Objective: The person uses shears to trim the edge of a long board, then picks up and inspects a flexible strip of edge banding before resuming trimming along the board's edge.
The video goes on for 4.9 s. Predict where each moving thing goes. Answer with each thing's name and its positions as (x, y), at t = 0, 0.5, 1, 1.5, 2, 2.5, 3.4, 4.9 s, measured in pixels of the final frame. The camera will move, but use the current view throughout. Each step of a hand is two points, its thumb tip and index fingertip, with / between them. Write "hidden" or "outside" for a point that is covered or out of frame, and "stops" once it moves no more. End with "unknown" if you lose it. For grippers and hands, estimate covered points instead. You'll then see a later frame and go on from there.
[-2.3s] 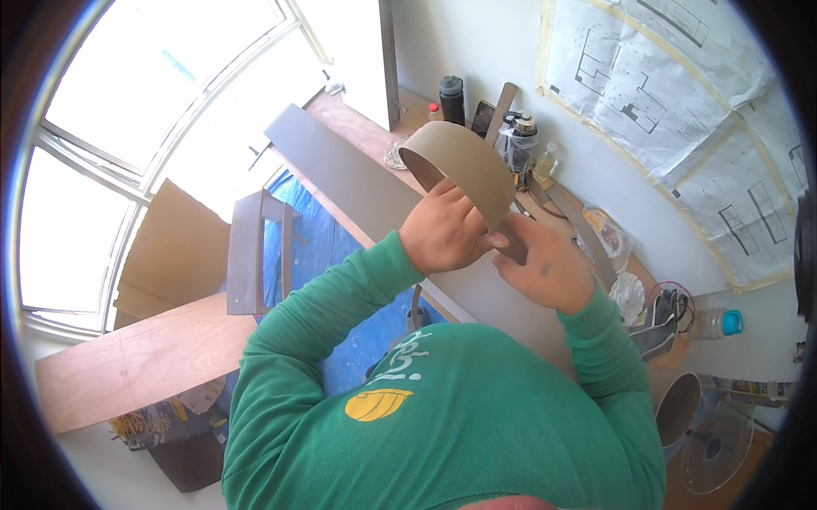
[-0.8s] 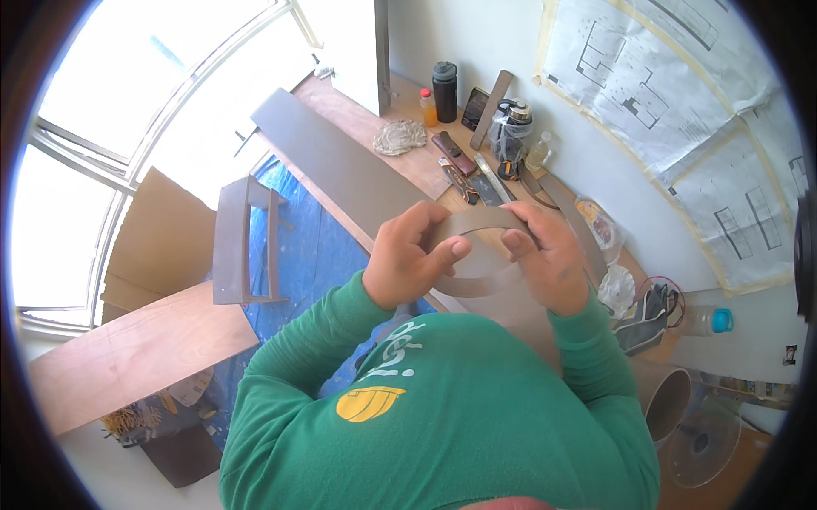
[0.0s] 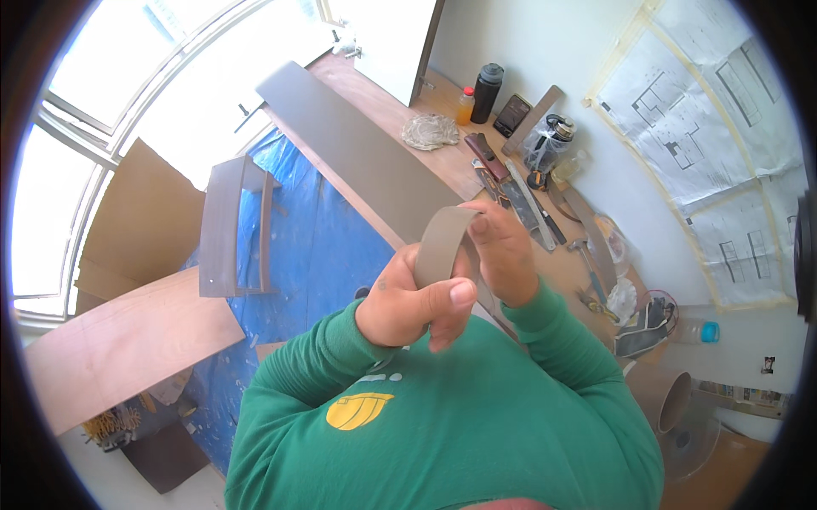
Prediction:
coiled brown edge banding strip: (442, 240) (295, 194) (284, 189) (296, 163) (277, 202) (237, 225) (228, 178) (266, 177)
left hand: (466, 283)/(451, 300) (309, 251)/(302, 240) (323, 248)/(314, 210) (321, 200)/(315, 201) (282, 215)/(294, 241) (227, 259)/(234, 259) (205, 172)/(228, 181) (229, 176)/(253, 161)
right hand: (475, 217)/(452, 211) (305, 182)/(299, 192) (282, 198)/(285, 194) (321, 237)/(320, 213) (300, 222)/(303, 221) (235, 234)/(248, 203) (233, 159)/(254, 149) (287, 109)/(296, 121)

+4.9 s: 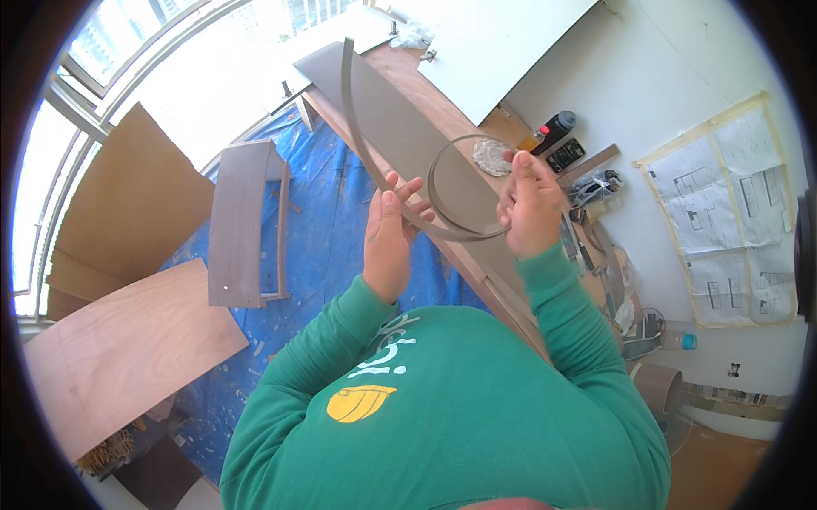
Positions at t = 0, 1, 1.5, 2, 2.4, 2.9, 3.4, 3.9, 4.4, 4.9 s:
coiled brown edge banding strip: (453, 210) (465, 219) (492, 255) (538, 213) (503, 142) (425, 33) (429, 31) (432, 36) (424, 42) (424, 42)
left hand: (382, 193)/(399, 176) (433, 231)/(435, 219) (446, 281)/(456, 263) (475, 253)/(487, 243) (462, 184)/(463, 178) (407, 65)/(405, 65) (414, 55)/(413, 55) (423, 68)/(423, 63) (402, 73)/(387, 71) (395, 84)/(389, 87)
right hand: (522, 153)/(503, 160) (476, 217)/(477, 205) (488, 276)/(484, 254) (516, 254)/(513, 245) (536, 209)/(544, 191) (499, 297)/(504, 300) (486, 318)/(492, 323) (484, 319)/(492, 323) (474, 318)/(481, 324) (465, 312)/(472, 319)

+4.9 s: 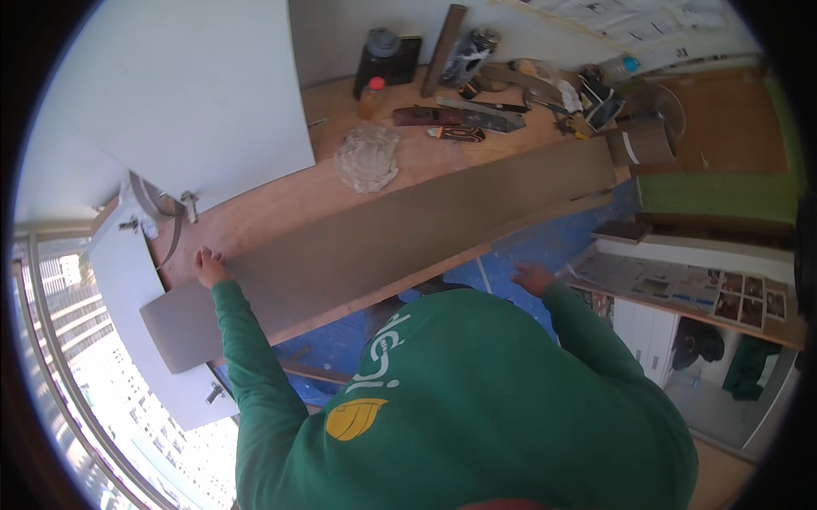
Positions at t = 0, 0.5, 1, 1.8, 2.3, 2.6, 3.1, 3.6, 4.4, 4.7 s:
yellow-handled shears: (572, 125) (572, 125) (572, 125) (572, 125) (572, 125) (537, 129) (542, 125) (551, 109) (664, 134) (661, 135)
left hand: (204, 246)/(203, 249) (385, 264)/(387, 265) (442, 285)/(437, 295) (425, 292)/(423, 285) (459, 337)/(450, 339) (501, 353)/(492, 357) (542, 329)/(535, 337) (513, 307)/(512, 310) (659, 184)/(650, 168) (651, 177)/(641, 167)
right hand: (510, 280)/(513, 270) (513, 295)/(517, 297) (545, 315)/(544, 316) (575, 253)/(576, 257) (592, 112)/(589, 119) (554, 134)/(552, 130) (555, 137)/(550, 128) (566, 116)/(563, 108) (671, 152)/(657, 155) (678, 168)/(664, 170)

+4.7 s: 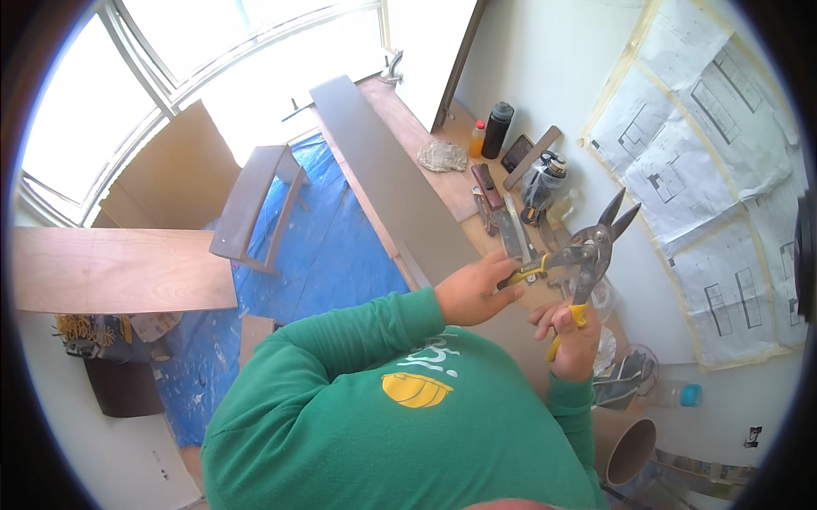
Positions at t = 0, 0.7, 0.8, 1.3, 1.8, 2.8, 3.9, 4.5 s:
yellow-handled shears: (585, 258) (589, 271) (586, 273) (577, 314) (499, 302) (434, 280) (428, 276) (424, 273)
long grey-brown laminate sheet: (416, 219) (416, 219) (416, 219) (416, 219) (434, 247) (387, 200) (380, 205) (379, 207)
left hand: (522, 294)/(523, 271) (526, 311)/(511, 313) (524, 316)/(511, 317) (433, 304)/(434, 304) (414, 297)/(410, 301) (411, 267)/(415, 274) (405, 254)/(409, 264) (405, 257)/(408, 266)
right hand: (569, 312)/(553, 319) (577, 305)/(547, 266) (571, 308)/(543, 272) (556, 340)/(548, 316) (507, 309)/(491, 319) (446, 288)/(445, 309) (437, 286)/(443, 303) (435, 282)/(440, 301)

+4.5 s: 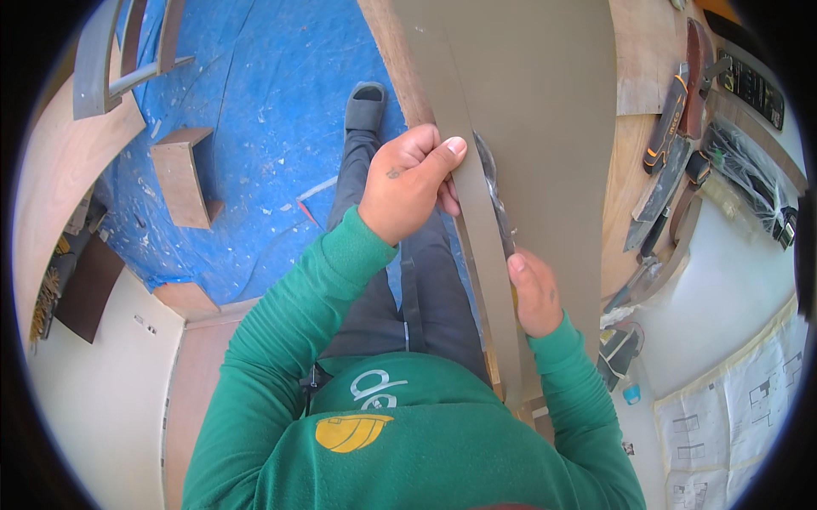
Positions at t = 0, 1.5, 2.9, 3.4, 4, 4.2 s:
yellow-handled shears: (498, 207) (497, 199) (496, 188) (496, 188) (497, 181) (495, 175)
long grey-brown laminate sheet: (523, 134) (574, 74) (543, 45) (534, 39) (542, 24) (545, 21)
right hand: (516, 253)/(505, 274) (514, 247)/(510, 271) (515, 238)/(507, 263) (514, 238)/(507, 263) (514, 233)/(501, 258) (515, 227)/(497, 249)

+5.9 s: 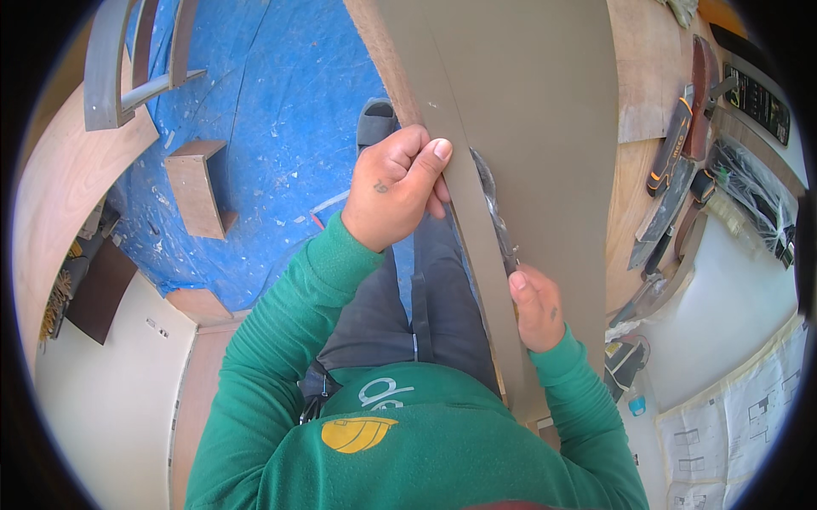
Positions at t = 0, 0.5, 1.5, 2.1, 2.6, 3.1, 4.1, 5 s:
yellow-handled shears: (498, 222) (498, 219) (495, 206) (494, 199) (496, 200) (493, 190) (498, 214) (497, 207)
long grey-brown laminate sheet: (521, 143) (521, 140) (520, 135) (520, 131) stops
right hand: (514, 272)/(511, 295) (514, 268)/(510, 292) (514, 255)/(508, 281) (515, 251)/(505, 276) (515, 251)/(506, 274) (514, 243)/(503, 266) (515, 262)/(510, 287) (516, 254)/(513, 281)

